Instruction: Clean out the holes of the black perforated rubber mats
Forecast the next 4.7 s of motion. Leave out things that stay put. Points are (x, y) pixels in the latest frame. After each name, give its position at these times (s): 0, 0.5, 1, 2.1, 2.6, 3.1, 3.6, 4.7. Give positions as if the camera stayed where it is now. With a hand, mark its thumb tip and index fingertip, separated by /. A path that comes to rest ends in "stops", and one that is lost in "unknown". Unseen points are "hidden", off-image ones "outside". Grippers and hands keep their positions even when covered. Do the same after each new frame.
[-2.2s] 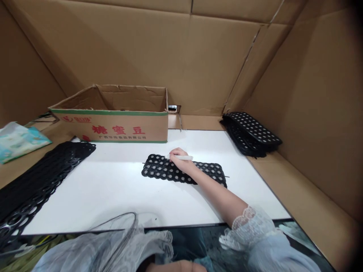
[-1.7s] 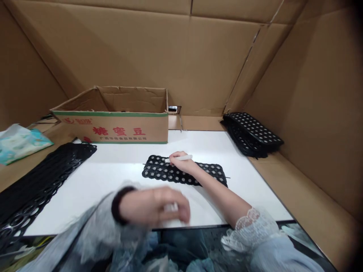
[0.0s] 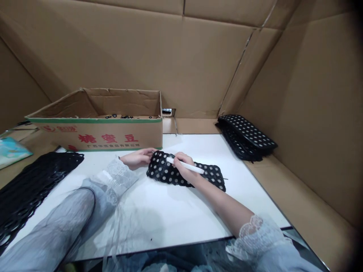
black perforated rubber mat: (184, 172) (182, 175) stops
white pen-shaped tool: (185, 165) (184, 167) (181, 167) (178, 165) (180, 162) (179, 164) (174, 169) (180, 162)
left hand: (153, 161)/(162, 152) (159, 160)/(163, 162) (156, 165)/(159, 167) (159, 165)/(157, 168) (159, 164)/(159, 167) (158, 164)/(159, 167) (158, 164)/(158, 168) (159, 163)/(159, 165)
right hand: (175, 159)/(175, 166) (173, 160)/(173, 167) (171, 163)/(173, 171) (170, 163)/(171, 169) (172, 160)/(173, 168) (170, 161)/(171, 169) (166, 162)/(168, 170) (171, 157)/(172, 168)

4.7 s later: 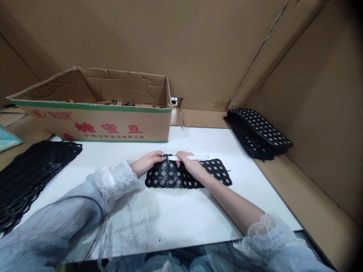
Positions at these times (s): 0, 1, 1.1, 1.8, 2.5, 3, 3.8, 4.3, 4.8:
white pen-shaped tool: (189, 158) (179, 170) (178, 171) (185, 165) (182, 167) (184, 168) (183, 167) (175, 172) (188, 165)
left hand: (166, 159)/(166, 160) (165, 160)/(163, 165) (165, 160)/(163, 164) (165, 165)/(162, 164) (164, 163)/(161, 164) (160, 166)/(161, 157) (160, 167)/(161, 162) (161, 167)/(161, 163) (165, 173)/(168, 163)
right hand: (179, 152)/(180, 165) (170, 160)/(172, 166) (170, 159)/(172, 165) (173, 161)/(177, 170) (171, 161)/(172, 167) (173, 163)/(174, 169) (170, 162)/(170, 169) (165, 165)/(168, 167) (175, 158)/(176, 166)

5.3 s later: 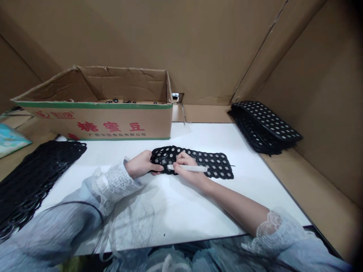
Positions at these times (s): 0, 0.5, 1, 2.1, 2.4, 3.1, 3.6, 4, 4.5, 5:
black perforated rubber mat: (191, 163) (191, 163) (191, 163) (185, 168) (185, 169) (184, 170) (183, 170) (184, 168) stops
white pen-shaped tool: (188, 168) (186, 169) (179, 173) (191, 161) (189, 163) (190, 161) (189, 161) (183, 170) (191, 157) (189, 162)
left hand: (165, 169)/(162, 168) (166, 171)/(165, 169) (168, 167)/(165, 170) (160, 155)/(167, 150) (158, 158)/(167, 153) (160, 161)/(168, 158) (165, 158)/(162, 161) (165, 159)/(164, 162) (166, 158)/(164, 159) (166, 162)/(163, 163)
right hand: (174, 163)/(178, 174) (173, 164)/(177, 173) (168, 165)/(170, 169) (180, 153)/(182, 158) (175, 159)/(178, 163) (177, 157)/(180, 162) (176, 158)/(180, 164) (171, 159)/(174, 164) (176, 155)/(181, 161) (175, 160)/(182, 166)

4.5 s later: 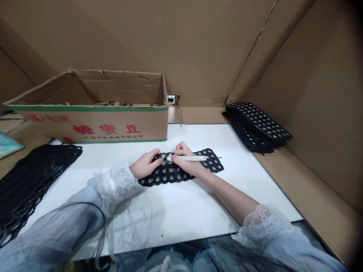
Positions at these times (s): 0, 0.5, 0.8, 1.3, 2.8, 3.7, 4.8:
black perforated rubber mat: (180, 167) (179, 167) (181, 167) (180, 166) (182, 160) (181, 159) (172, 161)
white pen-shaped tool: (187, 158) (186, 163) (179, 169) (184, 164) (181, 166) (179, 172) (187, 154)
left hand: (163, 160)/(161, 161) (163, 164)/(161, 165) (164, 165)/(162, 166) (162, 162)/(160, 161) (163, 159)/(163, 160) (159, 171)/(156, 170) (157, 160)/(154, 157)
right hand: (173, 156)/(178, 162) (172, 161)/(179, 167) (169, 164)/(174, 169) (170, 162)/(175, 167) (168, 158)/(171, 160) (167, 170)/(169, 173) (175, 149)/(174, 153)

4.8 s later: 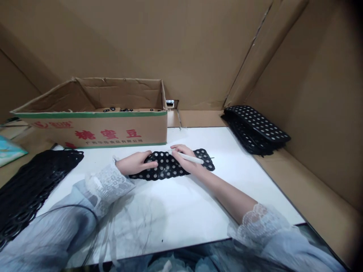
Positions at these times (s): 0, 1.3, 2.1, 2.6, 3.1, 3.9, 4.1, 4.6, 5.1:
black perforated rubber mat: (172, 165) (174, 171) (174, 171) (175, 173) (177, 173) (176, 174) (176, 174) (176, 172) (176, 167)
white pen-shaped tool: (187, 157) (183, 159) (181, 163) (177, 170) (186, 159) (182, 163) (181, 163) (177, 166) (182, 159)
left hand: (157, 163)/(155, 161) (155, 161)/(160, 162) (162, 161)/(160, 164) (162, 164)/(160, 167) (163, 163)/(161, 163) (163, 167)/(160, 167) (163, 165)/(161, 166) (163, 165)/(160, 167) (164, 160)/(165, 162)
right hand: (174, 153)/(174, 157) (173, 157)/(176, 162) (169, 160)/(173, 164) (166, 163)/(169, 164) (173, 157)/(174, 163) (172, 159)/(172, 164) (172, 158)/(172, 164) (169, 161)/(171, 161) (172, 154)/(174, 154)

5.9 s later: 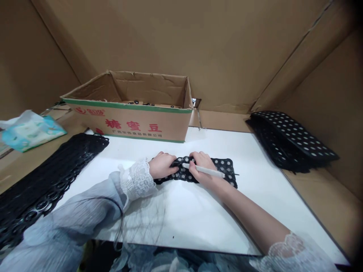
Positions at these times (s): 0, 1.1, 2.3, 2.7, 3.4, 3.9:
white pen-shaped tool: (203, 170) (202, 164) (202, 165) (193, 172) (205, 160) (205, 163)
left hand: (179, 168)/(174, 166) (176, 170)/(174, 171) (179, 170)/(178, 172) (177, 167)/(175, 170) (179, 171)/(181, 170) (179, 175)/(184, 174)
right hand: (191, 162)/(189, 159) (191, 163)/(196, 162) (188, 160)/(188, 173) (182, 165)/(184, 170) (191, 158)/(195, 170) (190, 160)/(190, 174)

